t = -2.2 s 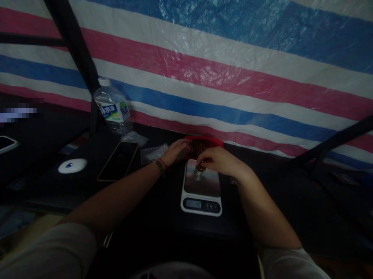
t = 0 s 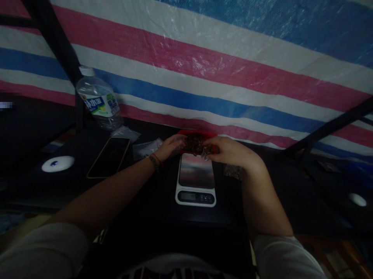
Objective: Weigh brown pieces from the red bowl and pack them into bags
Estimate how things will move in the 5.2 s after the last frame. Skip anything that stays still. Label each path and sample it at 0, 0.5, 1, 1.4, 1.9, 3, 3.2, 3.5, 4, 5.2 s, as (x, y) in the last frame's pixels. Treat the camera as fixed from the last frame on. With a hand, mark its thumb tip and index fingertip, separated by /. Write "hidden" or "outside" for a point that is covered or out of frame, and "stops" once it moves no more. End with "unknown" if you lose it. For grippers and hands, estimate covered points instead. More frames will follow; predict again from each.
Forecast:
small clear plastic cup: (206, 151) (203, 155) (198, 161) (197, 163) (197, 163) (197, 163) (197, 163) (197, 163) (197, 162) (190, 144)
left hand: (183, 141)/(186, 138) (183, 141)/(186, 138) (183, 141)/(187, 138) (183, 141)/(186, 138) (184, 141)/(187, 139) (184, 142)/(187, 139) (188, 151)/(189, 142) (188, 152)/(190, 143) (188, 149)/(189, 141) (189, 154)/(190, 143)
right hand: (208, 156)/(202, 152) (202, 161)/(200, 159) (196, 169)/(195, 166) (199, 148)/(198, 151) (201, 149)/(197, 149) (198, 152)/(196, 152) (190, 148)/(190, 149) (197, 140)/(196, 142) (203, 172)/(193, 160) (191, 149)/(183, 134)

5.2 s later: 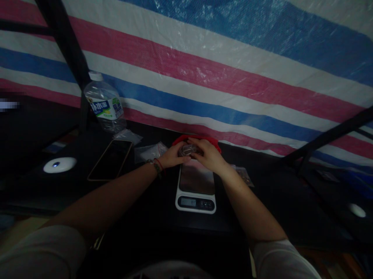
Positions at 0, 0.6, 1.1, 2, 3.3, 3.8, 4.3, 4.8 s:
small clear plastic cup: (191, 149) (201, 145) (215, 155) (202, 170) (198, 173) stops
small clear zip bag: (184, 151) (177, 143) (172, 141) (177, 152) (174, 152) (174, 151) (181, 146) (186, 150)
left hand: (191, 159)/(191, 148) (184, 146)/(182, 138) (180, 141)/(176, 134) (184, 142)/(183, 141) (179, 137)/(179, 137) (179, 138)/(179, 136) (189, 153)/(185, 138) (191, 160)/(189, 137)
right hand: (193, 154)/(186, 139) (204, 152)/(196, 138) (214, 162)/(212, 149) (201, 176)/(198, 161) (208, 204)/(218, 210) (211, 203)/(221, 210) (193, 149)/(187, 152) (194, 149)/(185, 150)

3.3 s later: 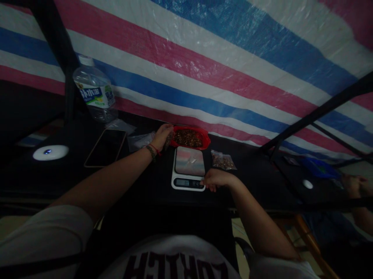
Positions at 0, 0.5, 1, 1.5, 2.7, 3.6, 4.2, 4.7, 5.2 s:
small clear zip bag: (168, 141) (168, 140) (176, 135) (181, 138) (180, 134) (181, 135) (183, 136) (183, 139) (183, 134)
left hand: (173, 127)/(172, 127) (173, 128)/(172, 127) (182, 141)/(178, 128) (185, 148)/(182, 127) (178, 128)/(176, 129) unknown
right hand: (200, 185)/(207, 189) (202, 184)/(210, 189) (187, 137)/(181, 140) (187, 137)/(179, 138) (186, 131)/(184, 132) (185, 131)/(184, 132) (184, 132)/(183, 133) (182, 134)/(181, 135) (188, 129)/(189, 132)

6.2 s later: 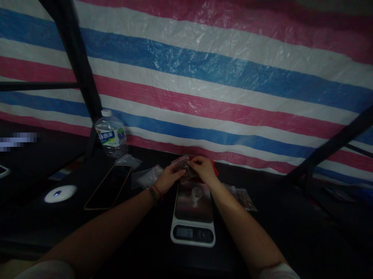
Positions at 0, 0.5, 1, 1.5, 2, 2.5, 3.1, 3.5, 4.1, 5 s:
small clear zip bag: (183, 166) (188, 167) (244, 177) (220, 193) (221, 194) (218, 195) (218, 195) (218, 195) (218, 195) hidden
small empty clear zip bag: hidden hidden (146, 177) (152, 179) (158, 174) (157, 175) (156, 176) (185, 157) (202, 163) (172, 177)
right hand: (188, 162)/(188, 165) (188, 160)/(188, 158) (246, 162)/(243, 170) (228, 184)/(225, 181) (222, 201)/(217, 188) (221, 185)/(218, 177) (205, 159)/(200, 154) (193, 158)/(187, 158) (199, 165)/(200, 165) (198, 179)/(193, 172)

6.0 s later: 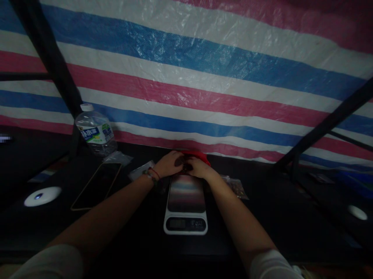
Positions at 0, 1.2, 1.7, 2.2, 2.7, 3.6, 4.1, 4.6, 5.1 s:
left hand: (183, 164)/(186, 157) (185, 167)/(189, 160) (184, 166)/(185, 157) (180, 164)/(182, 157) (180, 164)/(182, 159) (180, 165)/(183, 157) (184, 166)/(187, 159) (184, 166)/(186, 159) (179, 158)/(178, 152)
right hand: (187, 172)/(183, 167) (188, 161)/(181, 150) (189, 157)/(182, 155) (192, 171)/(189, 167) (191, 167)/(188, 166) (189, 165)/(185, 164) (185, 161)/(180, 158) (187, 160)/(180, 157) (182, 169)/(178, 166)

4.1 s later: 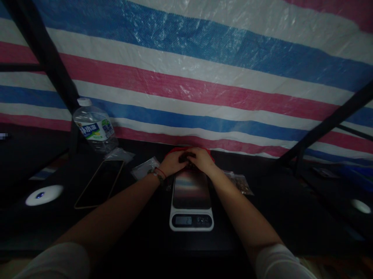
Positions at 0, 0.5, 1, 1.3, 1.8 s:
left hand: (188, 162)/(190, 155) (187, 162)/(189, 155) (182, 154)/(181, 148) (182, 156)/(182, 150) (183, 159)/(184, 151)
right hand: (189, 157)/(183, 154) (191, 157)/(183, 154) (185, 166)/(181, 162) (189, 164)/(185, 163) (192, 162)/(187, 161)

